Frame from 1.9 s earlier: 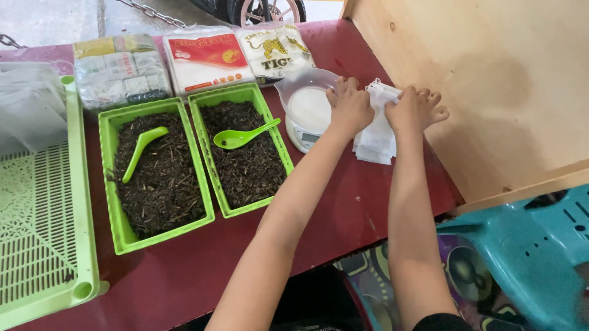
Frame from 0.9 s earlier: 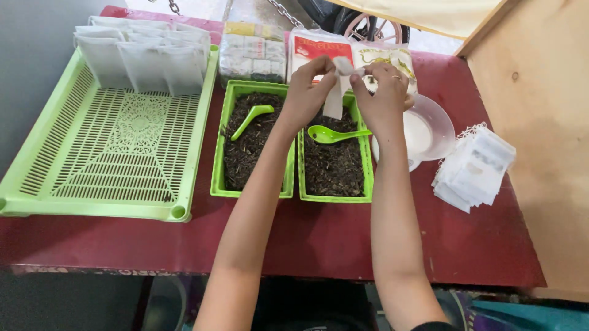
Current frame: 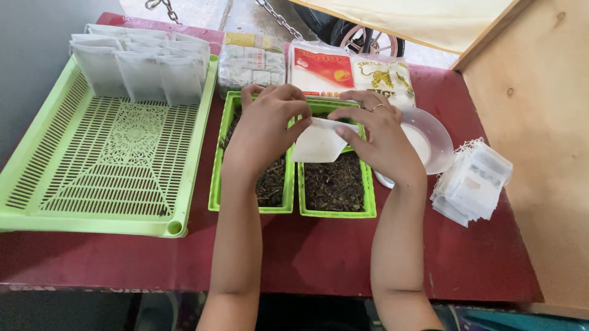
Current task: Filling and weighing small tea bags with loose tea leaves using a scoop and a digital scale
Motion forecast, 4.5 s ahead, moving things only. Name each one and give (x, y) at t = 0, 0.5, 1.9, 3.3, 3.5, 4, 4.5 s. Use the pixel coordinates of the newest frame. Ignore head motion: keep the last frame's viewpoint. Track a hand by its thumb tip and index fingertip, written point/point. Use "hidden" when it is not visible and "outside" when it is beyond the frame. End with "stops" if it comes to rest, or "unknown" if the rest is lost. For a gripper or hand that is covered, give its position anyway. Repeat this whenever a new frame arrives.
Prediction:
white drawstring tea bag: (320, 141) (325, 138) (322, 136) (329, 117) (328, 116) (327, 127) (338, 101)
left hand: (308, 123)/(307, 124) (315, 121)/(309, 107) (316, 116)/(312, 115) (329, 115)/(328, 114) (322, 112)/(327, 110) (325, 107)/(309, 116) (326, 99)/(321, 107)
right hand: (338, 130)/(330, 119) (337, 119)/(342, 122) (340, 125)/(339, 115) (336, 123)/(350, 115) (340, 120)/(343, 106) (347, 112)/(357, 114) (350, 112)/(345, 102)

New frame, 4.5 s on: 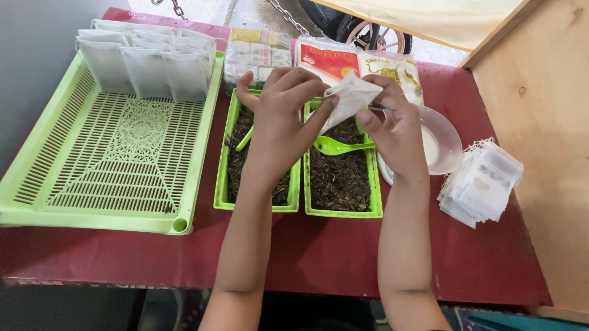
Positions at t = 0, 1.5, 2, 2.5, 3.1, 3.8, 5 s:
white drawstring tea bag: (347, 99) (357, 113) (354, 104) (350, 126) (340, 117) (335, 122) (332, 128)
left hand: (335, 98)/(329, 106) (332, 164)/(322, 104) (335, 115)/(338, 104) (328, 136)/(321, 145) (318, 127)/(318, 123) (341, 160)/(335, 107) (324, 151)/(331, 115)
right hand: (360, 111)/(354, 101) (386, 96)/(387, 92) (380, 97)/(385, 78) (360, 121)/(361, 95) (383, 114)/(379, 85) (350, 128)/(352, 123) (347, 124)/(345, 117)

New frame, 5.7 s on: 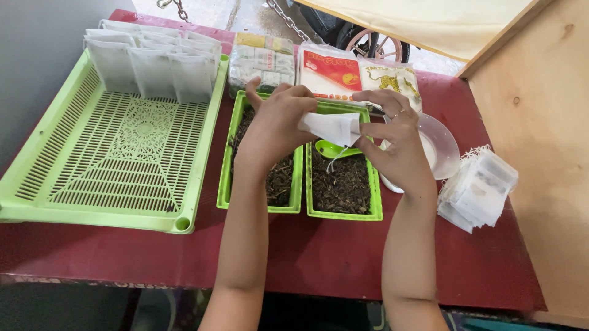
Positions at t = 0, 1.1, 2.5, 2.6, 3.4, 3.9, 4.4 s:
white drawstring tea bag: (331, 128) (313, 119) (317, 121) (316, 121) (316, 123) (317, 123) (313, 128)
green plastic scoop: (341, 151) (343, 150) (349, 114) (347, 116) (355, 131) (360, 121) (379, 106)
left hand: (312, 136)/(318, 117) (297, 136)/(305, 104) (298, 136)/(309, 106) (299, 137)/(309, 107) (300, 139)/(307, 109) (301, 139)/(306, 113) (308, 151)/(295, 134)
right hand: (353, 136)/(351, 137) (368, 152)/(365, 145) (355, 112)/(360, 107) (353, 117)/(357, 113) (363, 122)/(367, 122) (376, 111)/(379, 113) (419, 90)/(418, 89)

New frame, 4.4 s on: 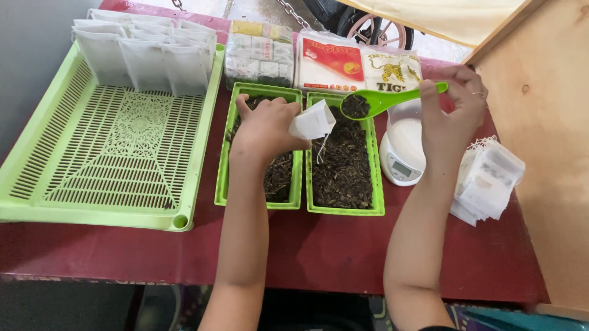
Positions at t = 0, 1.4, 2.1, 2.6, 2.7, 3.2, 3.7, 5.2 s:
white drawstring tea bag: (313, 121) (319, 112) (326, 111) (341, 131) (346, 119) (358, 105) (354, 84) (369, 75)
green plastic scoop: (383, 99) (378, 103) (358, 133) (367, 134) stops
left hand: (308, 145)/(295, 128) (319, 131)/(301, 122) (321, 132)/(310, 114) (341, 154)/(340, 126) (346, 145)/(340, 107) (343, 130)/(336, 109) (337, 112)/(342, 95) (338, 115)/(338, 120)
right hand: (425, 81)/(424, 80) (402, 86)/(407, 94) (363, 121)/(364, 106) (354, 123)/(346, 116) (362, 110)/(360, 104) (380, 97)/(384, 97) (354, 114)/(354, 111) (363, 114)/(361, 109)

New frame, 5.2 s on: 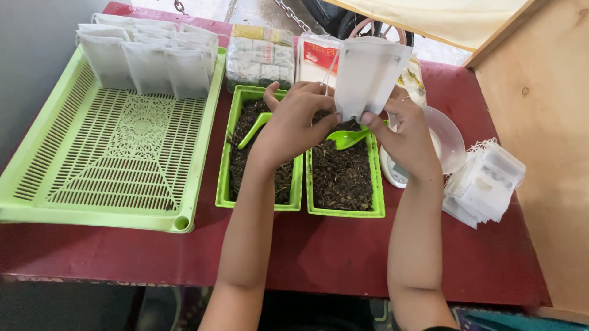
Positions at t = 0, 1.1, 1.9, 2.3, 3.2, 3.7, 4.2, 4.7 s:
white drawstring tea bag: (368, 78) (356, 116) (342, 126) (348, 124) (344, 117) (351, 116) (350, 126) (349, 136)
left hand: (338, 118)/(338, 123) (348, 110)/(348, 94) (350, 113)/(352, 106) (347, 112)/(352, 101) (340, 105)/(339, 101) (336, 105)/(334, 102) (348, 113)/(344, 109) (345, 117)/(341, 121)
right hand: (362, 117)/(360, 112) (363, 109)/(368, 106) (362, 112)/(366, 104) (361, 116)/(365, 112) (360, 114)/(356, 94) (368, 108)/(372, 102) (361, 110)/(365, 105) (360, 116)/(362, 111)

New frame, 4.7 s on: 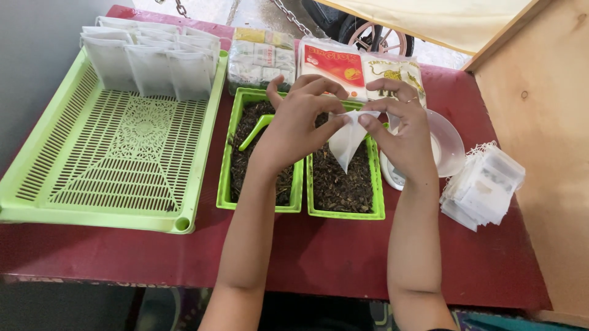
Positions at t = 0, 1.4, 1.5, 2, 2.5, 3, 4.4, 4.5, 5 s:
white drawstring tea bag: (350, 137) (334, 112) stops
green plastic scoop: hidden (352, 138) (353, 139) (345, 134) (367, 114) stops
left hand: (346, 119)/(342, 122) (316, 138)/(308, 113) (316, 138)/(310, 112) (315, 137)/(311, 112) stops
right hand: (360, 117)/(362, 113) (374, 123)/(381, 125) (373, 126)/(380, 131) (368, 122)/(367, 117) (366, 116)/(367, 113) (371, 115)/(372, 111) (377, 109)/(380, 109) (374, 111)/(376, 111) (357, 117)/(364, 130)

